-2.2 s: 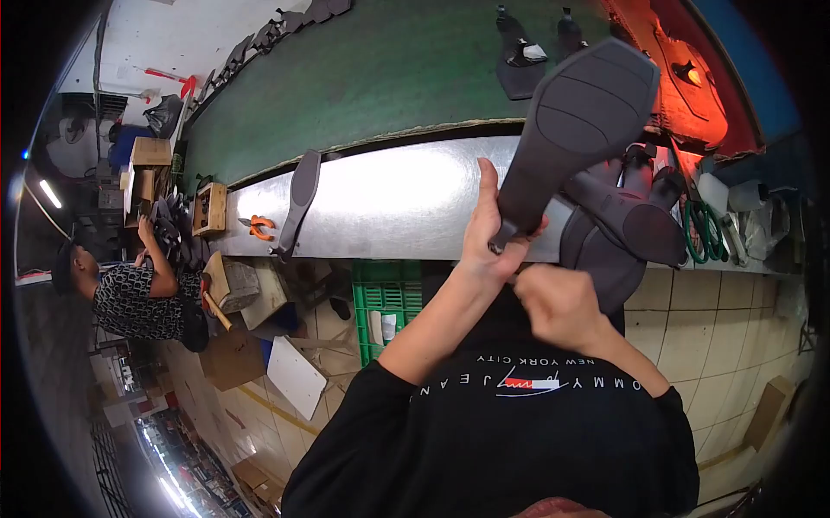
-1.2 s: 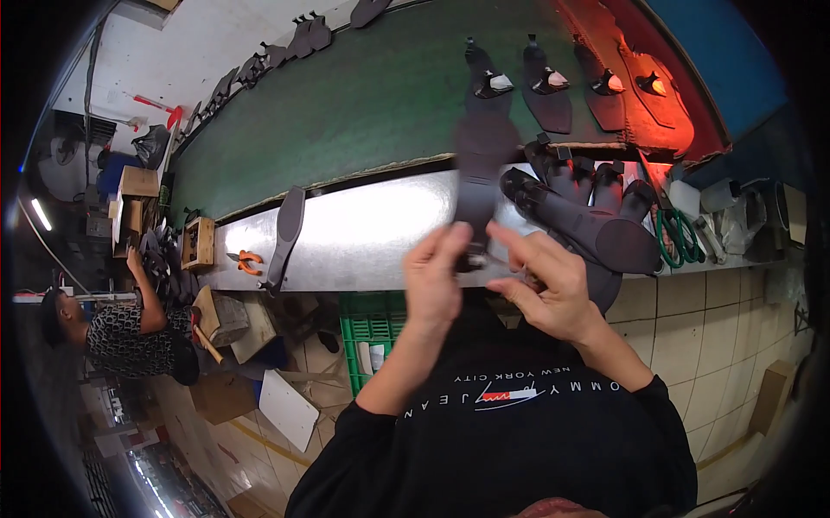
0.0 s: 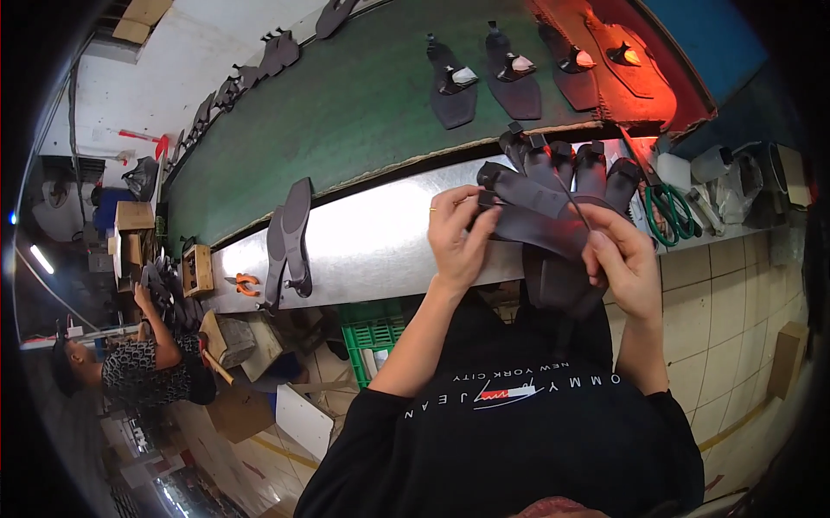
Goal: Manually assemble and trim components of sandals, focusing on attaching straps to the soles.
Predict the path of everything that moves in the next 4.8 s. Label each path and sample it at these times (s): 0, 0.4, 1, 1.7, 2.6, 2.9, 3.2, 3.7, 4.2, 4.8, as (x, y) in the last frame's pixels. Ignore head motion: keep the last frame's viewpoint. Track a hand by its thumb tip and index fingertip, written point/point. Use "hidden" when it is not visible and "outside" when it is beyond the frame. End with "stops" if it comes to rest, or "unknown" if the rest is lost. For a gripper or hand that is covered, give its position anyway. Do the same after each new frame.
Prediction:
dark heeled sandal sole: (542, 231) (357, 188) (452, 354) (450, 352) (448, 327) (404, 279) (390, 265) (404, 321) (440, 341) (456, 350)
metal awl with wooden handle: (582, 218) (584, 245) (480, 269) (490, 262) (484, 249) (479, 259) (482, 253) stops
left hand: (492, 208)/(483, 191) (400, 205)/(443, 189) (413, 229)/(479, 227) (439, 236)/(487, 247) (439, 236)/(484, 250) (433, 233)/(476, 245) (436, 230)/(477, 247) (441, 238)/(476, 258) (441, 240)/(481, 251) (446, 243)/(484, 253)
right hand: (596, 236)/(576, 212) (576, 244)/(558, 208) (490, 278)/(476, 223) (499, 270)/(478, 244) (492, 257)/(474, 236) (484, 262)/(471, 228) (485, 257)/(468, 227) (489, 257)/(469, 234) stops

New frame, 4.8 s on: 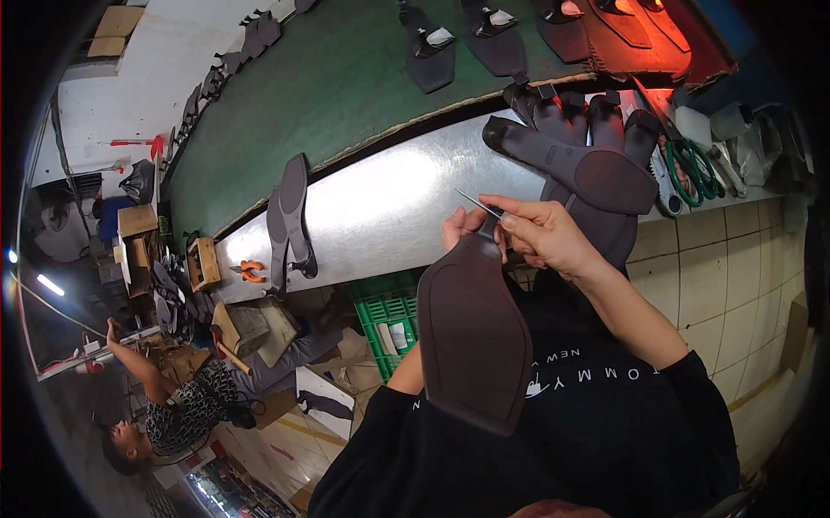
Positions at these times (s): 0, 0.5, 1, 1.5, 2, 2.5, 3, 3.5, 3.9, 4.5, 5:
dark heeled sandal sole: (472, 324) (563, 222) (488, 192) (279, 204) (306, 216) stops
dark heeled sandal sole: (428, 51) (428, 51) (428, 51) (428, 51) (428, 51) (409, 43) (571, 174) (523, 243) (519, 248) (520, 249) (518, 254)
metal awl with wooden handle: (498, 216) (571, 253) (598, 195) (587, 160) (559, 129) (570, 135) (580, 134) (591, 133) stops
left hand: (453, 207)/(495, 216) (478, 213)/(495, 190) (395, 221)/(390, 197) (277, 255)/(261, 254) (373, 92)/(344, 83) (410, 42)/(396, 31) (490, 220)/(488, 187) (462, 252)/(457, 219) (468, 256)/(463, 221) (471, 255)/(468, 222) (468, 259)/(470, 225)
right hand: (505, 220)/(483, 200) (536, 190)/(511, 171) (591, 157)/(565, 136) (587, 149)/(561, 136) (576, 145)/(560, 121) (581, 145)/(579, 132) (604, 148)/(557, 118) (543, 277)/(529, 223) (537, 276)/(525, 229) (539, 275)/(523, 231) (544, 276)/(523, 237)

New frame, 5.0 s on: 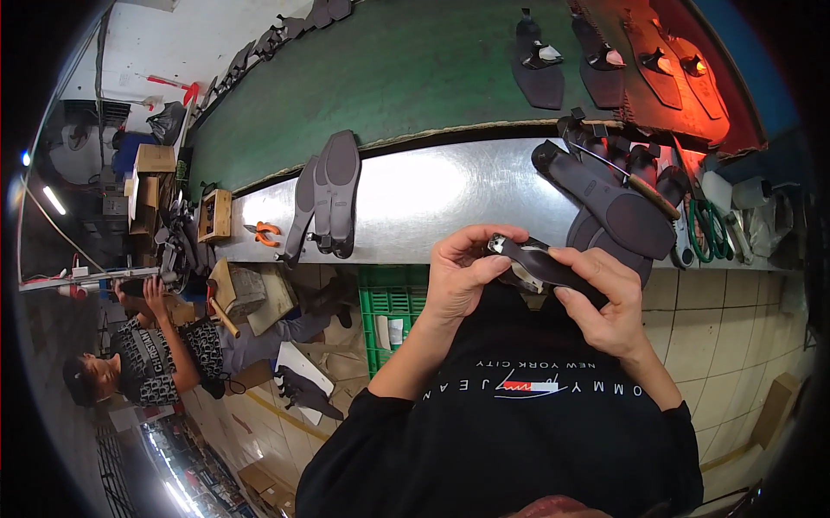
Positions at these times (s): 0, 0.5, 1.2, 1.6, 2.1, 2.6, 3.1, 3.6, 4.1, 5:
dark heeled sandal sole: (550, 268) (552, 279) (558, 282) (550, 274) (552, 277) (553, 274) (545, 285) (545, 293) (533, 290) (503, 171)
metal awl with wooden handle: (628, 176) (628, 176) (628, 176) (628, 176) (628, 176) (628, 176) (628, 176) (628, 176) (628, 176) (535, 260)
left hand: (504, 262)/(511, 232) (503, 277)/(512, 246) (505, 287)/(530, 260) (506, 266)/(532, 231) (516, 272)/(532, 236) (519, 264)/(533, 228) (514, 269)/(534, 253) (528, 281)/(531, 278) (513, 277)/(509, 275) (458, 220)/(473, 224)
right hand: (569, 292)/(560, 252) (564, 297)/(554, 260) (558, 299)/(554, 261) (558, 282)/(553, 269) (555, 299)/(550, 283) (547, 298)/(552, 281) (553, 289)/(564, 279) (549, 296)/(559, 284) (545, 281)/(546, 278) (558, 269)/(543, 220)

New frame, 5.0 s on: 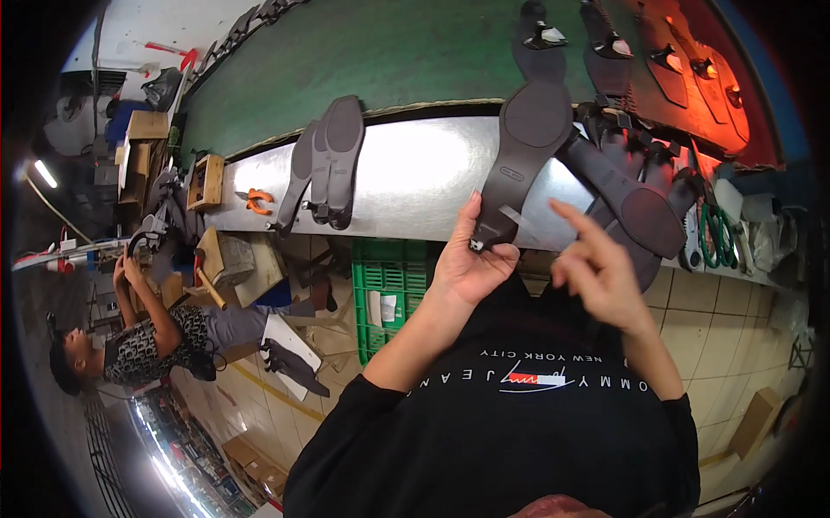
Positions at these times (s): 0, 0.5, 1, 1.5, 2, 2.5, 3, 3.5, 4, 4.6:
dark heeled sandal sole: (524, 149) (551, 176) (578, 189) (585, 199) (526, 125) (529, 151) (532, 174) (530, 171) (356, 163) (356, 163)
dark heeled sandal sole: (538, 45) (538, 45) (538, 45) (538, 45) (538, 45) (538, 45) (538, 45) (538, 45) (538, 45) (522, 45)
metal awl with wooden handle: (551, 246) (551, 235) (531, 252) (533, 240) (541, 235) (519, 257) (546, 239) (535, 252) (626, 171) (633, 160)
left hand: (471, 195)/(486, 201) (500, 197)/(511, 213) (464, 184)/(508, 212) (429, 185)/(504, 210) (464, 162)/(522, 189) (463, 166)/(526, 200) (509, 211)/(528, 215) (500, 208)/(514, 207) (305, 177)/(290, 168) (534, 45)/(514, 26)
right hand: (574, 258)/(564, 205) (559, 250)/(546, 221) (542, 263)/(536, 224) (548, 253)/(542, 246) (549, 255)/(547, 251) (532, 272)/(535, 270) (519, 266)/(525, 207) (508, 251)/(503, 222) (625, 195)/(618, 163) (639, 182)/(642, 148)

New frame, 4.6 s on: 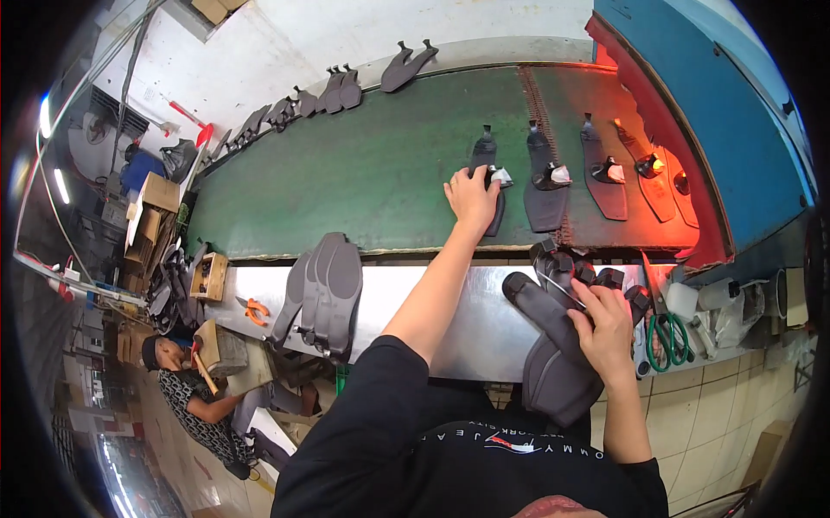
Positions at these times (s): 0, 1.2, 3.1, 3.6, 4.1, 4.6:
dark heeled sandal sole: (486, 185) (488, 400) (500, 406) (496, 398) stops
metal awl with wooden handle: (573, 297) (588, 309) stops
left hand: (498, 182)/(481, 164) (454, 388)/(456, 360) (456, 405)/(477, 386) (459, 390)/(481, 360) (465, 388)/(482, 363) (470, 389)/(486, 359)
right hand: (582, 313)/(583, 283) (505, 418)/(505, 377) (500, 416)/(495, 387) (502, 403)/(495, 393) (494, 423)/(493, 404) (494, 414)/(497, 399)

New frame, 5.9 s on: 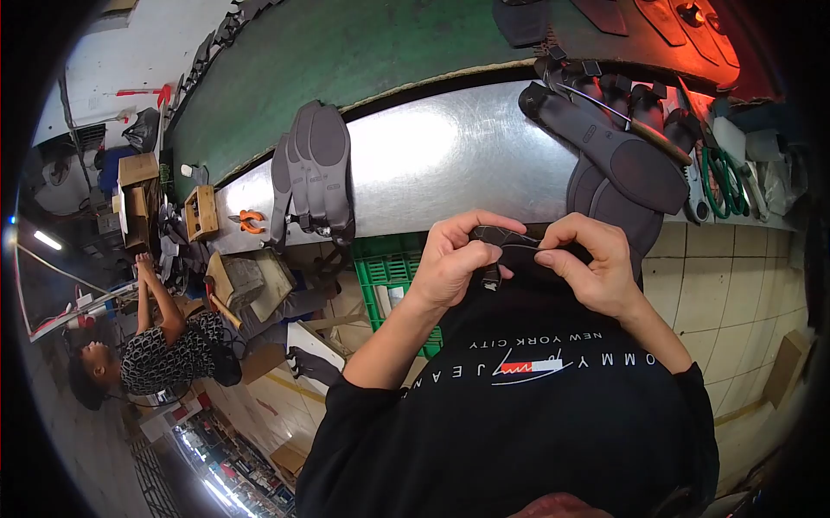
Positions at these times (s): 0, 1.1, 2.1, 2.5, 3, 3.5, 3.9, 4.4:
dark heeled sandal sole: (532, 253) (529, 258) (532, 139) (537, 147) (549, 192) (532, 196) (521, 199) (542, 170)
metal awl with wooden handle: (630, 122) (630, 122) (512, 245) (543, 206) (516, 233) (526, 220) (507, 223) (500, 234)
left hand: (495, 251)/(519, 227) (478, 247)/(487, 233) (464, 187)/(482, 190) (473, 187)/(498, 199) (419, 184)/(485, 202) (354, 226)/(469, 193) (345, 214)/(472, 187) (349, 175)/(458, 171)
right hand: (544, 256)/(552, 248) (549, 230)/(550, 220) (532, 256)/(518, 202) (555, 225)/(535, 199) (530, 247)/(511, 215) (542, 236)/(530, 226) (528, 234)/(520, 223) (520, 247)/(507, 236)

